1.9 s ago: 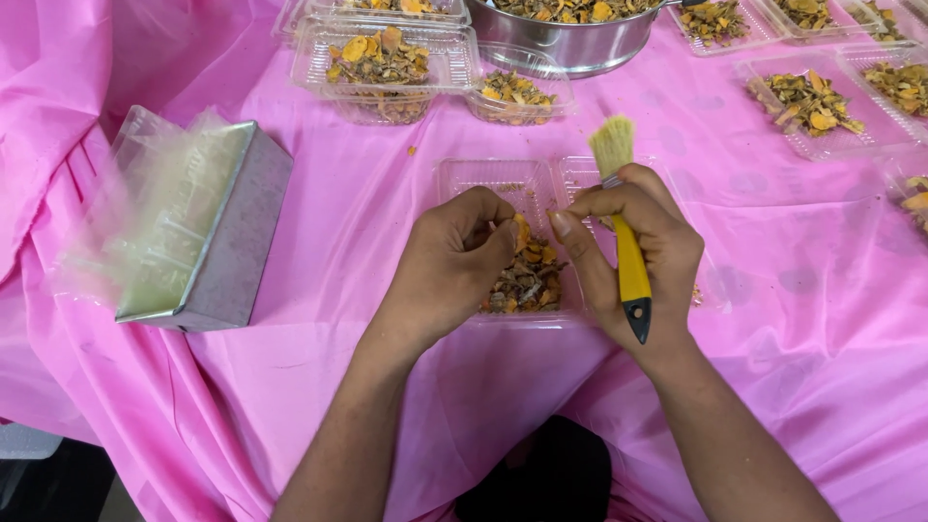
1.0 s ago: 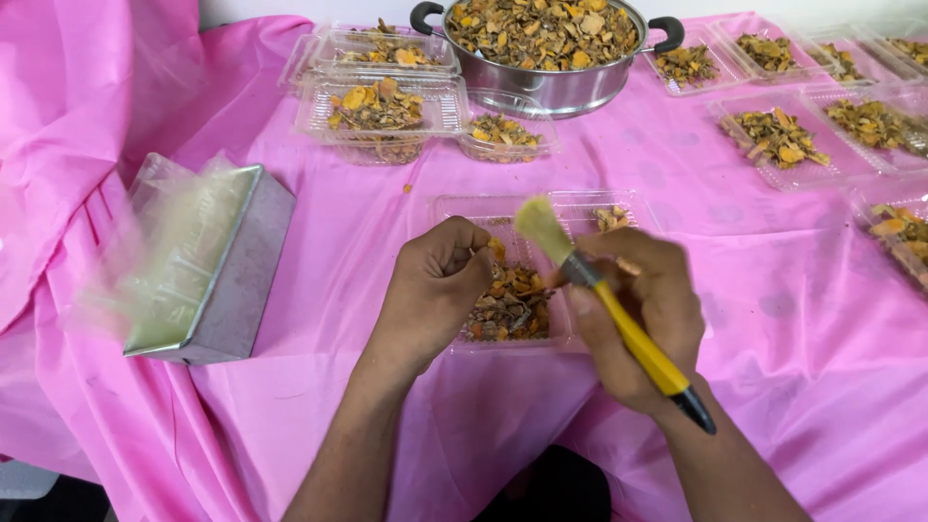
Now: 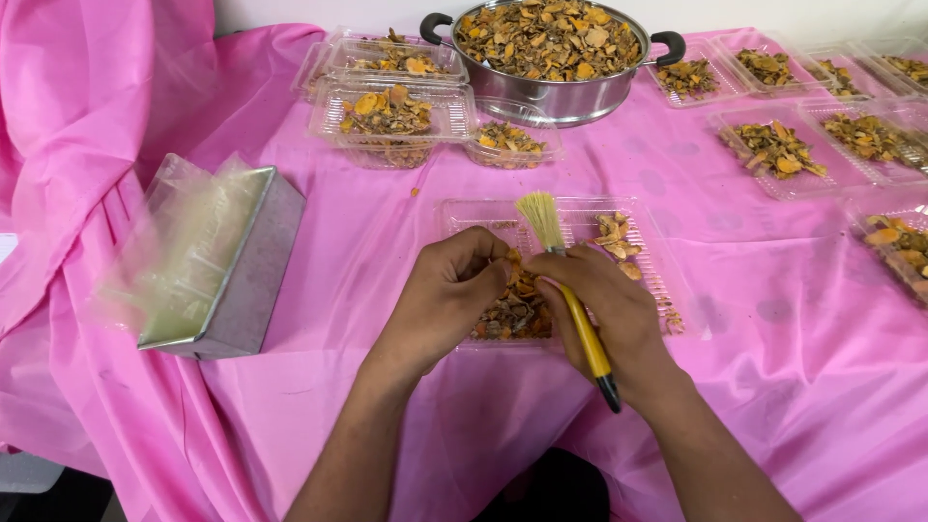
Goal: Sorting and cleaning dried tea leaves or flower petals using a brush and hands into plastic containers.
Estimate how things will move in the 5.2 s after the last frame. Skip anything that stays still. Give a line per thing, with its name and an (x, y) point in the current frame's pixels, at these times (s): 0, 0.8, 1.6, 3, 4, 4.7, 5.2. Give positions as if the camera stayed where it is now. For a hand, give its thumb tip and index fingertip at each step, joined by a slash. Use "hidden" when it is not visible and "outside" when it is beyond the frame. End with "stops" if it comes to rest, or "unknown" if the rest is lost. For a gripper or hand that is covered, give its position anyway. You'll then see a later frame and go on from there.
yellow-handled paintbrush: (571, 304) (595, 294) (614, 326) (562, 288) (560, 262) (580, 323) (558, 264)
dried orange slice: (516, 258) (541, 274) (508, 247) hidden hidden hidden hidden
dried orange slice: hidden hidden hidden hidden (502, 247) (478, 231) (493, 234)
left hand: (505, 264)/(516, 263) (534, 288)/(544, 287) (501, 263)/(515, 263) (486, 261)/(495, 261) (492, 261)/(505, 267) (475, 245)/(474, 261) (484, 241)/(490, 253)
right hand: (549, 277)/(533, 262) (551, 278)/(548, 262) (571, 298)/(560, 278) (534, 299)/(528, 293) (506, 250)/(516, 272) (542, 290)/(528, 276) (503, 246)/(498, 237)

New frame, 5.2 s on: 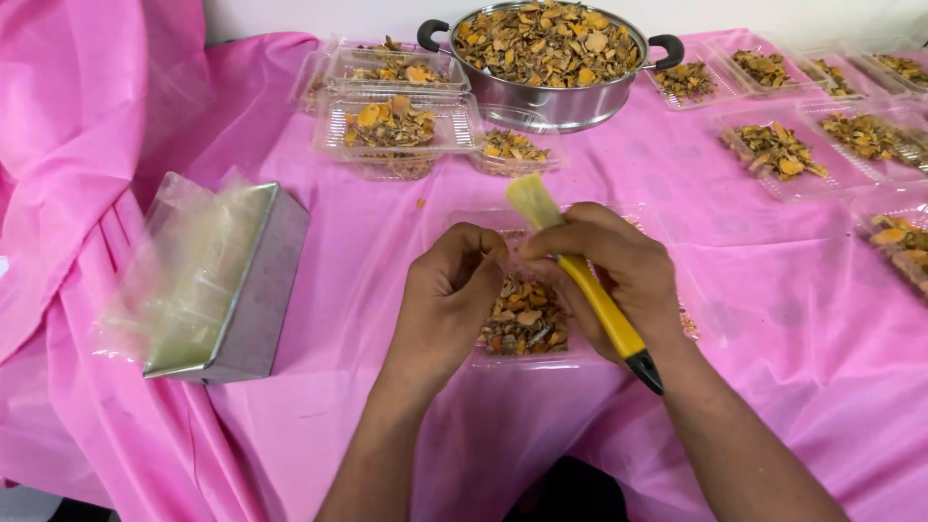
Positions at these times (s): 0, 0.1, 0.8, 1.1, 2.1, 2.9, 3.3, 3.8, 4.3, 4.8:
yellow-handled paintbrush: (584, 280) (601, 288) (612, 320) (612, 315) (662, 317) (634, 271) (567, 305) (603, 275) (615, 292) (638, 340)
dried orange slice: (515, 249) (532, 247) (541, 272) (543, 266) (514, 249) (584, 264) hidden hidden hidden hidden
dried tan-orange slice: hidden hidden hidden hidden hidden hidden hidden (529, 258) (543, 274) (524, 258)
left hand: (504, 256)/(510, 268) (504, 257)/(511, 267) (537, 289)/(530, 307) (540, 290)/(541, 297) (505, 276)/(509, 281) (489, 276)/(493, 278) (497, 272)/(499, 281) (520, 277)/(530, 282) (528, 285)/(533, 297) (513, 268)/(523, 279)
right hand: (527, 263)/(522, 253) (549, 272)/(543, 258) (568, 296)/(558, 284) (575, 301)/(566, 277) (605, 280)/(590, 269) (604, 260)/(580, 248) (548, 324)/(530, 325) (532, 268)/(541, 272) (555, 278)/(556, 284) (579, 324)/(580, 300)

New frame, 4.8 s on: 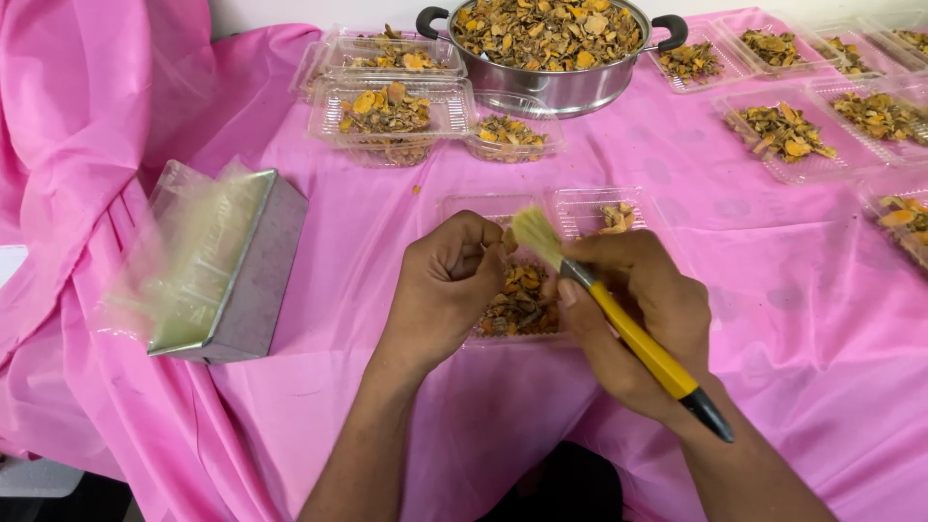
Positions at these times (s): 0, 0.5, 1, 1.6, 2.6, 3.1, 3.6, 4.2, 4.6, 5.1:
yellow-handled paintbrush: (616, 318) (586, 350) (617, 321) (613, 295) (620, 322) (658, 319) (579, 271) (560, 262) (542, 267) (558, 250)
dried tan-orange slice: (509, 239) (496, 237) (508, 229) (545, 255) (528, 251) (520, 249) (521, 244) hidden hidden hidden
left hand: (499, 250)/(507, 260) (492, 242)/(504, 247) (501, 256)/(503, 271) (519, 257)/(522, 253) (507, 265)/(498, 279) (507, 261)/(503, 275) (517, 262)/(515, 274) (471, 253)/(478, 253) (472, 255)/(481, 258) (483, 257)/(494, 258)
right hand: (559, 303)/(559, 279) (529, 311)/(521, 295) (581, 278)/(585, 255) (555, 269)/(557, 261) (591, 300)/(614, 257) (595, 297)/(587, 274) (535, 246)/(520, 232) (536, 272)/(513, 259) (503, 277)/(500, 272) (517, 270)/(510, 265)

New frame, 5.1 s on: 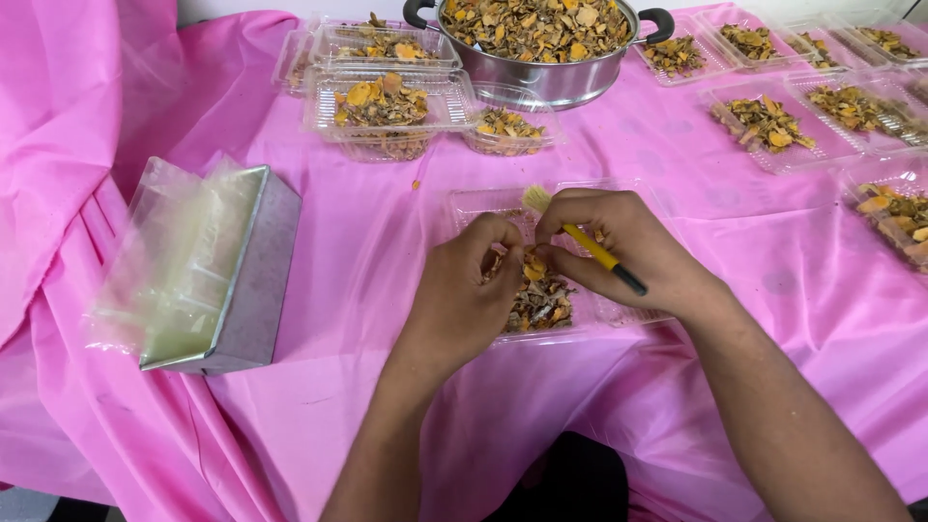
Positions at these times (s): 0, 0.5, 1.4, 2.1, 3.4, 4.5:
yellow-handled paintbrush: (583, 239) (629, 233) (600, 325) (653, 286) (659, 303) (634, 253)
dried orange slice: (532, 264) (529, 241) (518, 223) (528, 224) (543, 236) (559, 242)
left hand: (506, 248)/(517, 249) (520, 250)/(530, 256) (507, 226)/(510, 244) (511, 231)/(519, 247) (532, 242)/(547, 243) (541, 247)/(554, 243)
right hand: (541, 261)/(534, 256) (563, 246)/(554, 236) (561, 289)/(562, 275) (587, 269)/(573, 260) (593, 273)/(584, 253) (591, 229)/(583, 221)

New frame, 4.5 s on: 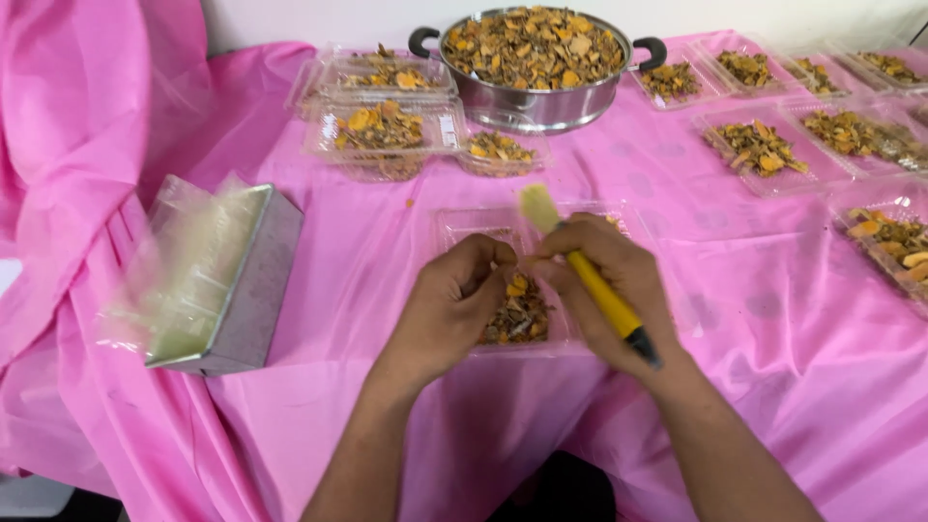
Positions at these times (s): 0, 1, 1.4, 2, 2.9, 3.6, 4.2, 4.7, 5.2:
yellow-handled paintbrush: (587, 276) (546, 255) (564, 247) (575, 251) (628, 288) (586, 328) (601, 289) (598, 293) (621, 292)
dried orange slice: hidden hidden (498, 266) (502, 254) (498, 251) (492, 252) (527, 273) (538, 265) (517, 252)
left hand: (505, 268)/(518, 265) (469, 267)/(480, 262) (486, 274)/(501, 266) (488, 269)/(501, 266) (478, 270)/(483, 278) (481, 265)/(482, 279) (512, 278)/(527, 280) (518, 285)/(536, 277) (504, 277)/(511, 278)
right hand: (548, 252)/(541, 245) (517, 281)/(504, 282) (501, 259)/(498, 251) (502, 245)/(510, 243) (570, 267)/(575, 244) (559, 294)/(569, 261) (545, 269)/(536, 266) (532, 275)/(533, 273) (568, 268)/(566, 245)

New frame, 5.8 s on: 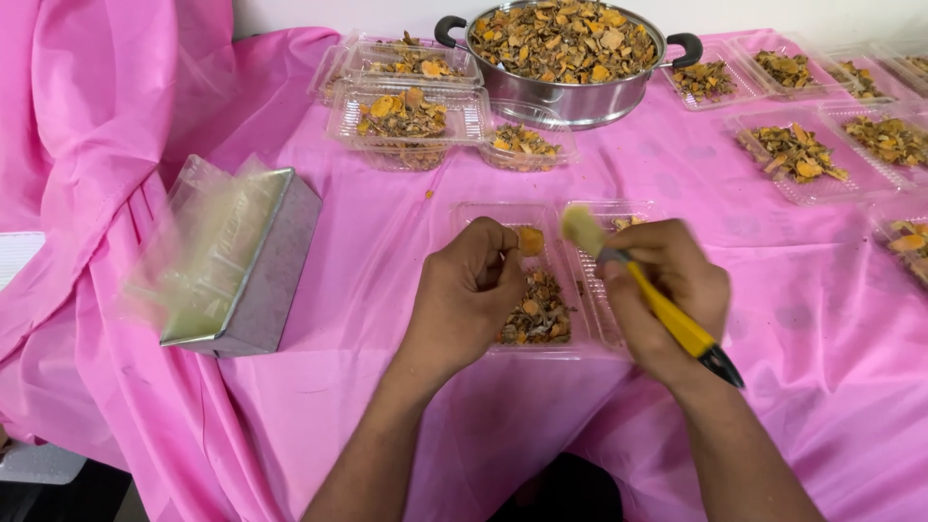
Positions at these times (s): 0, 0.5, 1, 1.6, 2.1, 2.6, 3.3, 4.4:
yellow-handled paintbrush: (651, 294) (633, 315) (609, 290) (581, 302) (585, 293) (613, 282) (615, 312) (647, 331)
dried orange slice: (529, 241) (546, 254) (565, 269) hidden hidden hidden hidden hidden
small dried orange slice: hidden hidden hidden hidden hidden (544, 281) (548, 269) (532, 256)
left hand: (510, 264)/(520, 265) (515, 269)/(524, 269) (541, 281)/(546, 291) (474, 277)/(494, 262) (490, 270)/(496, 283) (530, 288)/(546, 294) (538, 277)/(540, 290) (519, 269)/(518, 280)
right hand: (599, 276)/(596, 253) (612, 281)/(611, 252) (566, 266)/(566, 245) (540, 304)/(529, 291) (533, 298)/(539, 305) (551, 278)/(553, 278) (564, 277)/(566, 265) (579, 302)/(578, 294)

